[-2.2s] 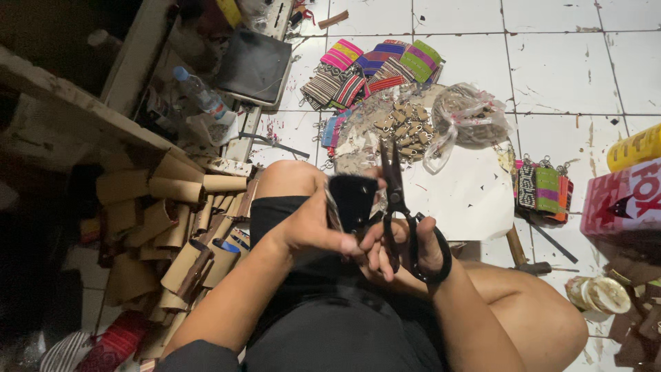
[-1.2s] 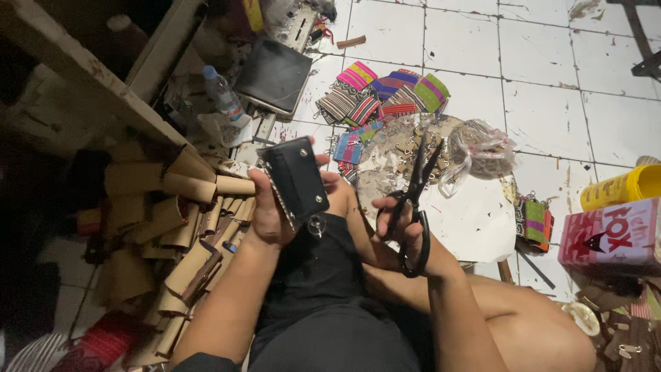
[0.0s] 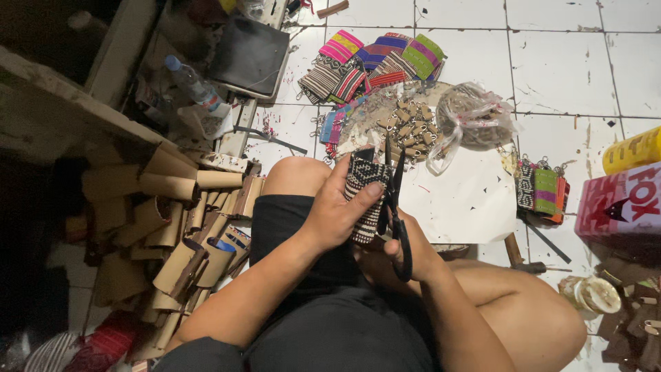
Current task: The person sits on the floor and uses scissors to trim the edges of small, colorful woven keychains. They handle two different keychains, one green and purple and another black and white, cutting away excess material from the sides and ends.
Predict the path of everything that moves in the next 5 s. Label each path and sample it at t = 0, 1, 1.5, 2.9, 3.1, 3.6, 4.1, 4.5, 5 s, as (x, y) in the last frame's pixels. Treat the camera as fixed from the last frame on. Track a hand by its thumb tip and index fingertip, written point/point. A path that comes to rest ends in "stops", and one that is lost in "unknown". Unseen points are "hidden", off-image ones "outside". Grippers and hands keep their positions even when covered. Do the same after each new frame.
black and white woven keychain: (366, 196) (363, 195) (358, 189) (362, 217) (352, 220) (313, 175) (379, 226) (383, 201) (377, 197)
black-handled scissors: (393, 207) (398, 212) (399, 214) (401, 221) (392, 225) (381, 230) (428, 194) (438, 192) (457, 194)
left hand: (376, 185)/(373, 157) (381, 198)/(373, 153) (378, 199)/(368, 148) (369, 244)/(395, 199) (358, 247)/(384, 199) (306, 214)/(336, 164) (375, 249)/(390, 202) (387, 230)/(374, 176) (384, 208)/(368, 173)
right hand: (385, 246)/(362, 211) (394, 256)/(390, 238) (394, 264)/(397, 241) (448, 256)/(374, 257) (437, 265)/(372, 269) (421, 263)/(371, 270) (389, 222)/(390, 214) (401, 209)/(406, 207) (408, 210)/(408, 201)

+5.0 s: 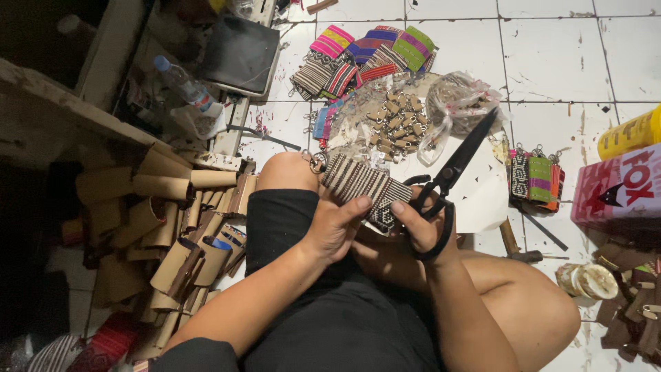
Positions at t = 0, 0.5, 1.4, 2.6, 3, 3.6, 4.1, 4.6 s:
black and white woven keychain: (366, 189) (344, 167) (347, 173) (321, 160) (316, 155) (309, 177) (354, 183) (367, 185)
black-handled scissors: (444, 183) (402, 194) (401, 200) (389, 209) (385, 213) (389, 208) (425, 197) (425, 197)
left hand: (372, 200)/(356, 166) (338, 170)/(342, 145) (345, 173)/(347, 149) (325, 169)/(314, 132) (318, 159)/(307, 119) (264, 137)/(342, 124) (298, 148)/(370, 144) (359, 155)/(355, 145)
right hand: (396, 201)/(396, 192) (397, 238)/(374, 216) (393, 240)/(380, 228) (383, 256)/(388, 234) (377, 257)/(386, 234) (398, 223)/(408, 203) (390, 213)/(391, 183) (366, 236)/(389, 178)

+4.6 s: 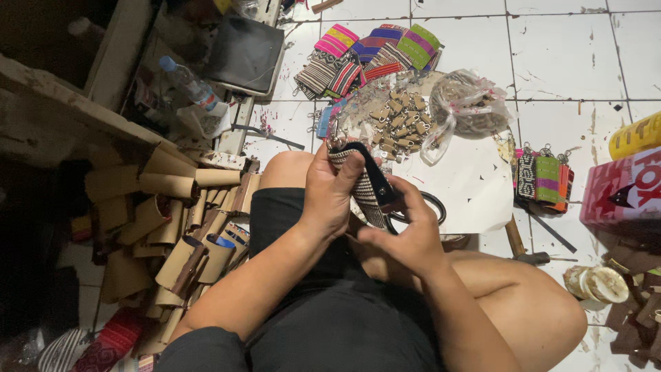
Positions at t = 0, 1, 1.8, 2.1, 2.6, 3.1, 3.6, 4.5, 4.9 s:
black and white woven keychain: (367, 186) (373, 183) (372, 185) (371, 186) (377, 184) (372, 188) (379, 188) (380, 199) (377, 198)
left hand: (358, 155)/(355, 146) (365, 162)/(362, 150) (370, 168)/(365, 158) (374, 166)/(368, 156) (372, 172)/(372, 151) (367, 177)/(366, 159) (373, 186)/(368, 166) (386, 207)/(389, 183) (382, 195)/(381, 179)
right hand: (366, 237)/(390, 179) (387, 204)/(388, 195) (386, 207)/(384, 200) (386, 209)/(384, 201) (390, 206)/(394, 196) (390, 210)/(396, 202) (388, 206)/(407, 178) (399, 212)/(396, 212) (394, 207)/(407, 192)

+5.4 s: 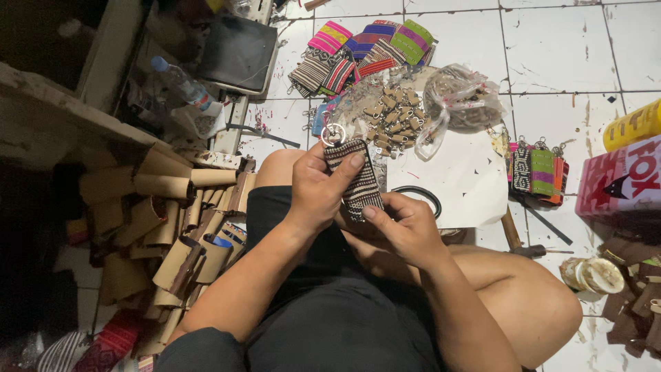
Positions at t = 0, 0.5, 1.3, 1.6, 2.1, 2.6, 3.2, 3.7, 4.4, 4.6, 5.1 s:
black and white woven keychain: (355, 181) (356, 177) (358, 188) (370, 209) (366, 197) (360, 200) (355, 190) (478, 134) (570, 185) (562, 188) (567, 192)
left hand: (359, 156)/(355, 148) (360, 148)/(356, 139) (347, 147)/(354, 143) (363, 172)/(369, 168) (356, 170)/(353, 159) (335, 152)/(348, 153) (324, 138)/(328, 141) (295, 141)/(294, 135) (331, 198)/(319, 156) (327, 195)/(315, 170) (323, 166)/(316, 168)
right hand: (367, 209)/(363, 207) (367, 203)/(365, 202) (375, 195)/(367, 200) (382, 183)/(372, 191) (385, 188)/(360, 196) (373, 194)/(361, 205) (370, 192)/(369, 186) (492, 161)/(502, 148) (582, 200)/(590, 195) (559, 204)/(576, 201) (592, 199)/(596, 195)

